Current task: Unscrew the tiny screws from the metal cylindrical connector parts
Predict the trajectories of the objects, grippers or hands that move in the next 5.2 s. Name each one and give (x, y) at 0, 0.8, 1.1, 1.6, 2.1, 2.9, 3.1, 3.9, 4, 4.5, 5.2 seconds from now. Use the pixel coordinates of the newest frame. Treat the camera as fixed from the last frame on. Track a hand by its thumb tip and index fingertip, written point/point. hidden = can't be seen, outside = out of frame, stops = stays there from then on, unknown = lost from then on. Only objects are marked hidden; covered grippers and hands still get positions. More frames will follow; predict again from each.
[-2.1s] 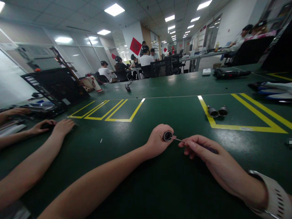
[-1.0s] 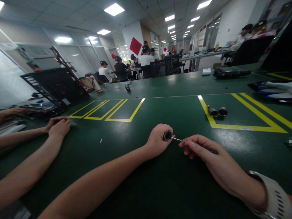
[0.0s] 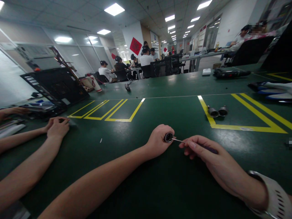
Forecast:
purple-handled screwdriver: (198, 146) (199, 146) (199, 145) (200, 145) (199, 144) (203, 145) (203, 144) (205, 145) (204, 147) (195, 156) (198, 153)
left hand: (175, 138)/(171, 140) (174, 138)/(172, 140) (176, 139)/(172, 139) (175, 140)/(172, 141) (175, 138)/(172, 138) (169, 136)/(171, 138) (165, 134)/(167, 139) (170, 137)/(169, 136) (172, 139)/(171, 139) (173, 141)/(172, 141) (175, 143)/(172, 142)
right hand: (188, 142)/(182, 146) (188, 140)/(183, 146) (190, 139)/(184, 145) (189, 140)/(185, 145) (190, 139)/(184, 144) (197, 136)/(193, 143) (193, 137)/(189, 144) (197, 140)/(190, 144) (196, 143)/(188, 146) (186, 154)/(181, 156) (186, 149)/(183, 154)

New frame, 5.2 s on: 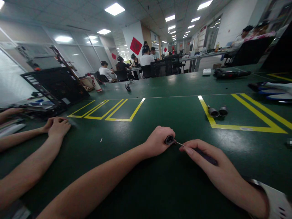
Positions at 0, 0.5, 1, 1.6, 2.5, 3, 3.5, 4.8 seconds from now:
purple-handled screwdriver: (198, 152) (199, 149) (197, 145) (198, 147) (200, 145) (197, 149) (203, 149) (205, 148)
left hand: (175, 142)/(172, 142) (174, 141)/(172, 140) (176, 143)/(172, 142) (170, 141)/(171, 142) (169, 139)/(170, 139) (169, 140)/(171, 141) (169, 140)/(171, 141) (176, 144)/(176, 142)
right hand: (186, 149)/(183, 154) (187, 146)/(183, 150) (190, 139)/(185, 146) (187, 142)/(183, 149) (190, 139)/(186, 147) (186, 144)/(181, 149) (191, 143)/(187, 150) (192, 139)/(192, 151)

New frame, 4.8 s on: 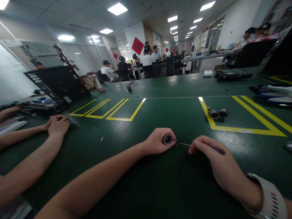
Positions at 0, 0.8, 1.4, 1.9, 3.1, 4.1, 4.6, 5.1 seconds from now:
purple-handled screwdriver: (204, 148) (201, 151) (196, 155) (199, 148) (197, 145) (202, 144) (205, 145) (196, 140)
metal cylindrical connector: (167, 139) (167, 134) (171, 142) (170, 140) (169, 138) (168, 137) (168, 136) (165, 128)
left hand: (176, 144)/(175, 142) (171, 140)/(173, 135) (171, 142)/(173, 142) (172, 142)/(172, 141) (171, 141)/(172, 139) (170, 139)/(171, 138) (171, 139)/(171, 137) (165, 133)/(167, 129)
right hand: (192, 139)/(191, 151) (191, 147)/(186, 151) (187, 152)/(184, 157) (187, 145)/(182, 148) (189, 139)/(185, 145) (195, 135)/(191, 142) (195, 136)/(192, 144) (187, 140)/(183, 138)

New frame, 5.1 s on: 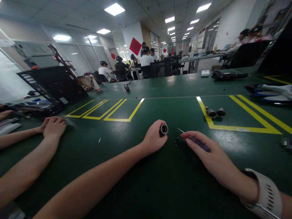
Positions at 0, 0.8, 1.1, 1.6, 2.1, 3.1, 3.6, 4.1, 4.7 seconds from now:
purple-handled screwdriver: (195, 141) (173, 140) (182, 134) (212, 109) (260, 100) (193, 126) (193, 133) (190, 136) (195, 138)
metal cylindrical connector: (164, 129) (158, 126) (168, 135) (193, 108) (241, 113) (172, 130) (161, 124) (162, 126) (165, 127)
left hand: (165, 134)/(167, 130) (157, 128)/(161, 124) (167, 138)/(171, 132) (170, 140)/(175, 129) (166, 131)/(168, 121) (169, 135)/(174, 123) (164, 129)/(164, 116) (165, 130)/(166, 118) (166, 133)/(168, 120)
right hand: (186, 140)/(182, 138) (170, 143)/(165, 145) (167, 141)/(170, 134) (194, 113)/(201, 108) (238, 114)/(242, 112) (179, 130)/(180, 126) (182, 127)/(183, 139) (178, 132)/(181, 146) (184, 134)/(180, 137)

